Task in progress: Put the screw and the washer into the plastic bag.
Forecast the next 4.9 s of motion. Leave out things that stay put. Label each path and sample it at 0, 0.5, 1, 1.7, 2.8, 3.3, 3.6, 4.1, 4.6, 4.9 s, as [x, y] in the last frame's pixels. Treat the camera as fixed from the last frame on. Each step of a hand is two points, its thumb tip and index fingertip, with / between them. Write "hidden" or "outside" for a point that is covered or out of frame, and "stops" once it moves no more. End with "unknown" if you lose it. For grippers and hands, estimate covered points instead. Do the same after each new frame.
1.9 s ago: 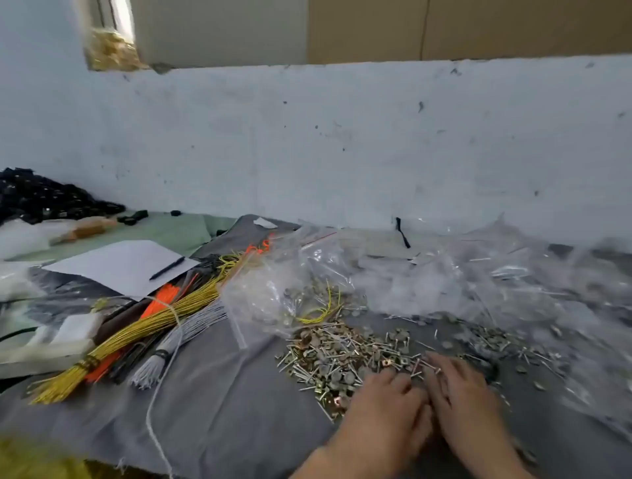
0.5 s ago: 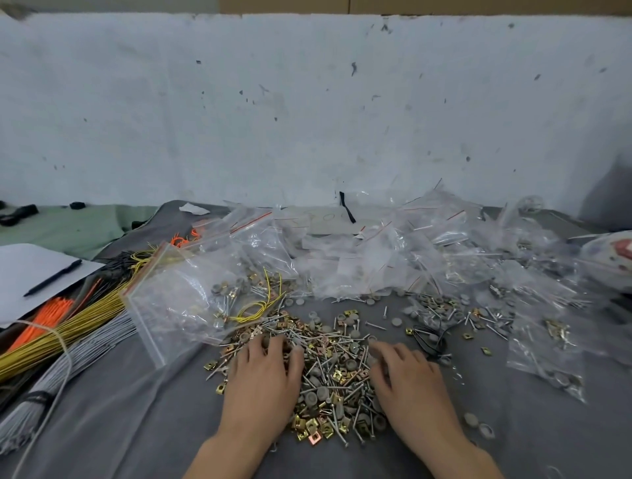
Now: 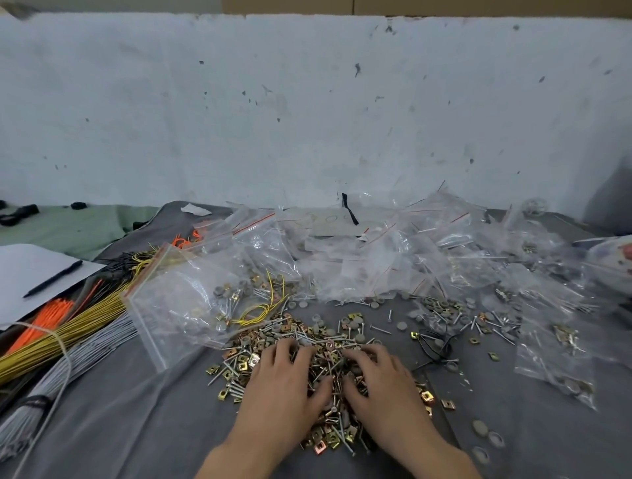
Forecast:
small clear zip bag: hidden hidden hidden hidden hidden hidden [363, 271] [388, 265] [367, 334] [386, 332]
left hand: [329, 372]/[314, 341] [330, 371]/[322, 346] [308, 359]/[319, 343] [326, 336]/[331, 325] [308, 329]/[311, 322] [354, 295]/[349, 271] [368, 284]/[360, 283] [339, 249]/[349, 260] [336, 297]/[352, 309] [353, 313]/[360, 326]
right hand: [342, 373]/[339, 344] [363, 358]/[342, 351] [365, 350]/[344, 345] [362, 336]/[344, 329] [399, 340]/[393, 319] [402, 326]/[391, 314] [410, 322]/[399, 310] [426, 293]/[413, 289] [397, 321]/[383, 321] [424, 301]/[413, 302]

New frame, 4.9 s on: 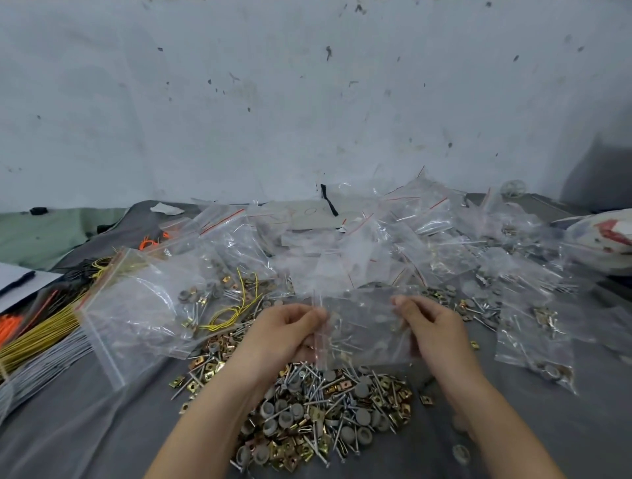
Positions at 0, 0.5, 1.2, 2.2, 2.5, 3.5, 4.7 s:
small clear zip bag: [361, 329] [361, 330] [355, 312] [372, 315] [378, 318] [373, 346] [370, 362]
left hand: [324, 311]/[332, 324] [360, 302]/[350, 321] [331, 313]/[348, 320] [327, 294]/[355, 313] [347, 310]/[350, 321] [361, 329]/[371, 330] [358, 358]/[382, 345]
right hand: [399, 294]/[390, 295] [341, 328]/[348, 292] [372, 299]/[372, 317] [416, 289]/[404, 296] [424, 291]/[413, 300] [337, 373]/[353, 297] [341, 393]/[349, 318]

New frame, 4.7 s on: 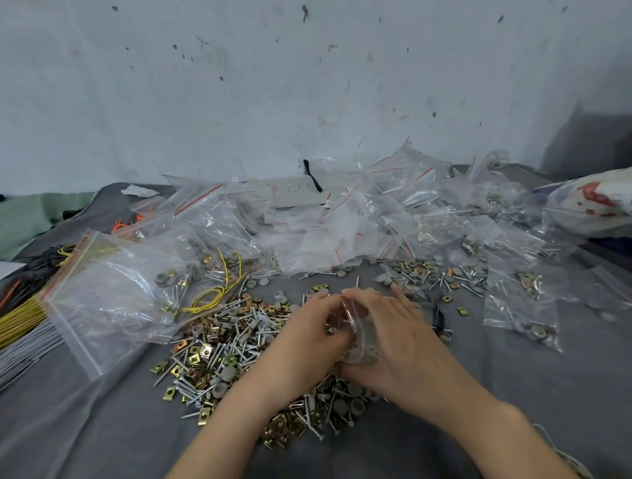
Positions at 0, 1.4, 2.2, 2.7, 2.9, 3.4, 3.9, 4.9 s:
small clear zip bag: [359, 334] [375, 304] [371, 303] [365, 302] [368, 303] [379, 288] [376, 285] [372, 299]
silver screw: hidden [321, 319] [327, 293] [331, 274] [361, 280] hidden hidden hidden
left hand: [347, 330]/[371, 315] [322, 316]/[329, 303] [328, 307]/[330, 300] [341, 277]/[345, 272] [360, 285]/[368, 276] [321, 281]/[322, 271] [343, 314]/[347, 316] [327, 310]/[328, 308]
right hand: [331, 367]/[337, 291] [354, 317]/[370, 262] [350, 317]/[364, 262] [341, 326]/[362, 259] [343, 320]/[363, 258] [356, 303]/[381, 243] [354, 302]/[377, 241] [351, 318]/[374, 252]

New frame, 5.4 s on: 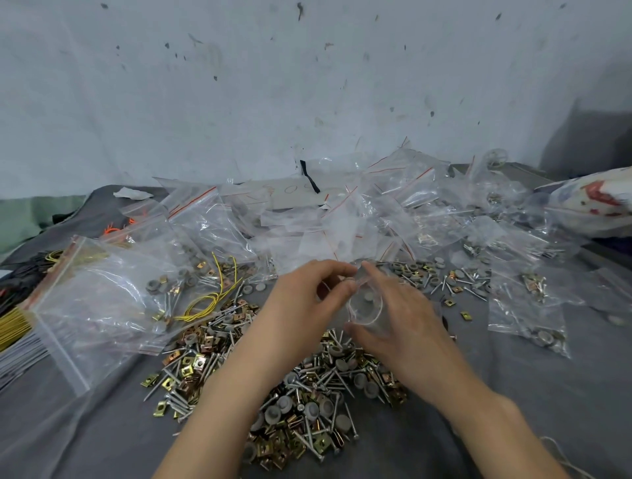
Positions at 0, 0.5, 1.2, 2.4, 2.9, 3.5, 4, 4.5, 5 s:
small clear zip bag: [365, 305] [370, 303] [374, 301] [395, 280] [384, 285] [431, 279] [439, 280] [389, 285] [412, 282]
left hand: [352, 281]/[358, 268] [294, 278]/[295, 261] [275, 306]/[285, 303] [336, 229]/[334, 217] [343, 241]/[349, 231] [352, 320]/[359, 310] [348, 311]/[343, 309] [370, 249]/[386, 237] [359, 290]/[362, 278]
right hand: [344, 325]/[364, 256] [348, 321]/[369, 257] [353, 316]/[370, 257] [368, 279]/[394, 225] [357, 289]/[384, 228] [416, 253]/[437, 214] [439, 247]/[451, 210] [358, 294]/[387, 231] [389, 272]/[419, 219]

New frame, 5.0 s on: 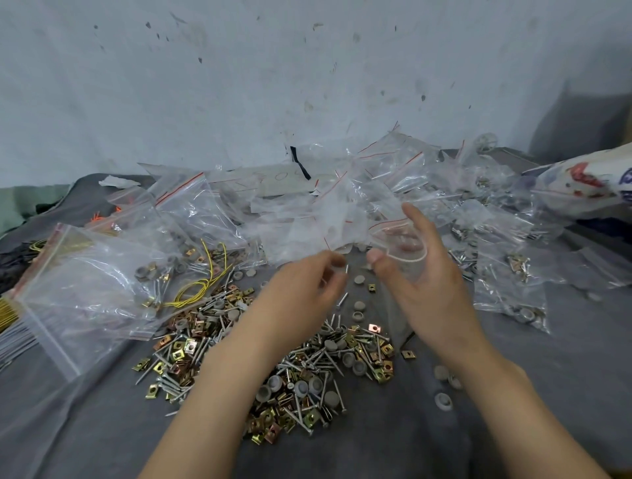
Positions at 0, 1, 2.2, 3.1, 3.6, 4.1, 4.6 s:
small clear zip bag: [398, 262] [415, 257] [386, 259] [399, 262] [409, 258] [419, 255] [403, 255]
left hand: [347, 271]/[350, 260] [333, 260]/[342, 255] [331, 200]/[334, 195] [327, 219]/[334, 212] [321, 290]/[324, 282] [327, 324]/[327, 327] [322, 300]/[320, 302]
right hand: [375, 252]/[405, 200] [400, 236]/[422, 192] [358, 255]/[383, 199] [377, 241]/[396, 195] [394, 235]/[412, 194] [417, 218]/[426, 193] [374, 257]/[400, 203]

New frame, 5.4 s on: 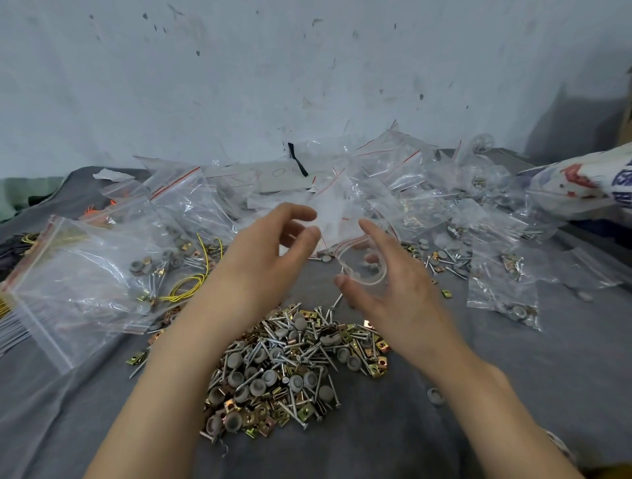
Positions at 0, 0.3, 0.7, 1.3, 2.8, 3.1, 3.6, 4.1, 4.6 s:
small clear zip bag: [362, 267] [364, 265] [366, 264] [369, 260] [367, 260] [376, 257] [394, 255] [409, 255] [374, 257]
left hand: [318, 227]/[322, 214] [300, 290]/[302, 283] [292, 307]/[290, 301] [296, 276]/[304, 275] [327, 239]/[331, 248] [332, 309]/[345, 297] [327, 314]/[330, 310] [323, 307]/[314, 304] [310, 298]/[316, 291]
right hand: [337, 276]/[361, 218] [341, 274]/[366, 216] [344, 271]/[367, 215] [347, 270]/[369, 212] [343, 270]/[366, 213] [353, 263]/[380, 209] [370, 252]/[396, 202] [397, 229]/[417, 190] [349, 258]/[372, 207]

